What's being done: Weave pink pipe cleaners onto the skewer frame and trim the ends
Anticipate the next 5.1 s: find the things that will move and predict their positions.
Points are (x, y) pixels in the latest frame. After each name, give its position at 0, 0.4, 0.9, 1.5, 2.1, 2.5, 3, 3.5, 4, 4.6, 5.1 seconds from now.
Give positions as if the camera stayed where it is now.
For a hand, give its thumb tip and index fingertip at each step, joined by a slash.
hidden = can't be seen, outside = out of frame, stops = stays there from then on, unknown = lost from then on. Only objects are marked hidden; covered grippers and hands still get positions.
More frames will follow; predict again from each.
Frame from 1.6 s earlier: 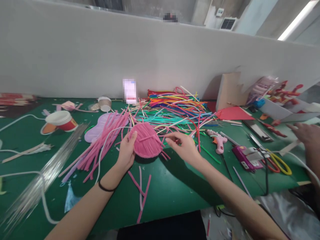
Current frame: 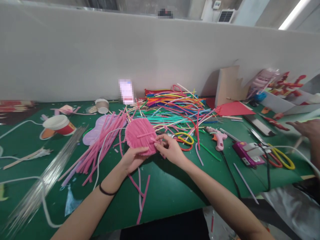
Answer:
pink woven pipe cleaner fan on a skewer frame: (141, 137) (134, 133) (136, 134) (127, 133) (121, 128) (123, 129) (126, 132) (126, 133) (123, 128) stops
scissors with red and yellow handles: (180, 139) (180, 139) (180, 139) (180, 139) (180, 139) (180, 139) (180, 139) (180, 139) (180, 139) (178, 141) (191, 136)
left hand: (149, 148)/(153, 141) (143, 145)/(147, 138) (149, 147)/(150, 141) (126, 142)/(138, 133) (135, 138)/(135, 133) (141, 140)/(135, 130) (144, 141)/(134, 131) (147, 142)/(139, 133) (141, 137)/(140, 134) (139, 136)/(138, 136) (139, 136)/(138, 136)
right hand: (155, 145)/(154, 141) (158, 146)/(157, 144) (157, 151)/(154, 146) (162, 127)/(158, 126) (169, 123)/(171, 114) (146, 137)/(148, 137) (148, 137)/(149, 142) (149, 138)/(148, 142) (173, 141)/(173, 136) (181, 143)/(182, 141) (177, 137)/(180, 139)

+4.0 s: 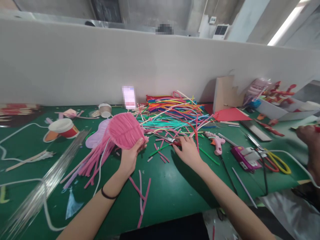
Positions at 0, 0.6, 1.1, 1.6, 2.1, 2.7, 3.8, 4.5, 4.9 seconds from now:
pink woven pipe cleaner fan on a skewer frame: (126, 131) (127, 132) (127, 133) (127, 133) (130, 133) (132, 133) (133, 134) (124, 123) (143, 127)
scissors with red and yellow handles: (176, 142) (179, 144) (191, 138) (179, 142) (167, 143) (163, 142) (163, 143) (177, 137) (185, 141)
left hand: (143, 140)/(142, 137) (141, 139)/(140, 139) (141, 140)/(140, 139) (142, 140)/(141, 138) (140, 139)/(141, 139) (140, 138)/(139, 136) (141, 138)/(141, 139) (141, 134)/(137, 129) (156, 135)/(150, 130)
right hand: (173, 145)/(173, 140) (181, 147)/(182, 145) (178, 141)/(180, 143) (167, 151)/(168, 140) (166, 147)/(169, 139) (164, 148)/(165, 138) (166, 147)/(167, 142) (173, 140)/(172, 138) (163, 136)/(160, 138)

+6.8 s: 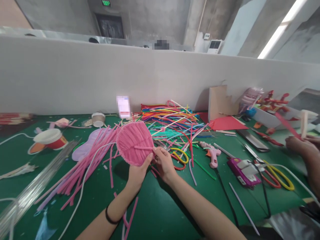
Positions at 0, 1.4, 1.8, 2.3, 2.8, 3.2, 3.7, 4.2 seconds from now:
pink woven pipe cleaner fan on a skewer frame: (135, 143) (134, 142) (138, 143) (141, 143) (140, 142) (140, 142) (131, 139) (130, 139)
left hand: (151, 153)/(143, 147) (148, 151)/(137, 145) (149, 150)/(138, 143) (151, 151)/(144, 147) (152, 151)/(145, 146) (152, 151)/(145, 146) (144, 147)/(137, 139) (145, 149)/(137, 140)
right hand: (154, 148)/(156, 155) (151, 149)/(150, 157) (153, 149)/(151, 146) (155, 150)/(154, 147) (156, 147)/(153, 146) (154, 146)/(153, 146) (149, 151)/(148, 153) (148, 151)/(149, 159)

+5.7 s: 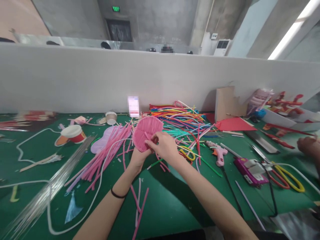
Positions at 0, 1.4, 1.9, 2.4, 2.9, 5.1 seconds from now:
pink woven pipe cleaner fan on a skewer frame: (147, 133) (157, 144) (158, 146) (160, 152) (158, 155) (162, 147)
left hand: (156, 149)/(150, 136) (156, 147)/(156, 145) stops
right hand: (148, 140)/(152, 142) (164, 146)/(163, 146) (164, 144)/(164, 147) (165, 142)/(165, 146) (164, 146)/(163, 148) (173, 144)/(174, 138)

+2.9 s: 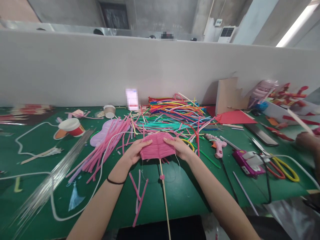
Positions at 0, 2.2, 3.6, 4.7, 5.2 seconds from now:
pink woven pipe cleaner fan on a skewer frame: (158, 147) (162, 140) (162, 140) (165, 135) (160, 140)
long pink pipe cleaner: hidden hidden (139, 146) (143, 145) (150, 148)
right hand: (164, 139)/(162, 141) (172, 137)/(173, 131) (172, 136)/(173, 130) (176, 132)/(177, 128) (170, 136)/(171, 130)

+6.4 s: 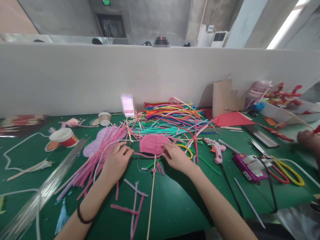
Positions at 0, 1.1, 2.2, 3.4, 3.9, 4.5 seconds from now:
left hand: (130, 155)/(134, 154) (144, 149)/(139, 141) (149, 154)/(149, 155) (146, 158)/(149, 157) stops
right hand: (163, 154)/(162, 154) (158, 147)/(158, 149) (155, 154)/(155, 151) (153, 164)/(150, 164) (152, 161)/(151, 154) (161, 163)/(156, 159)

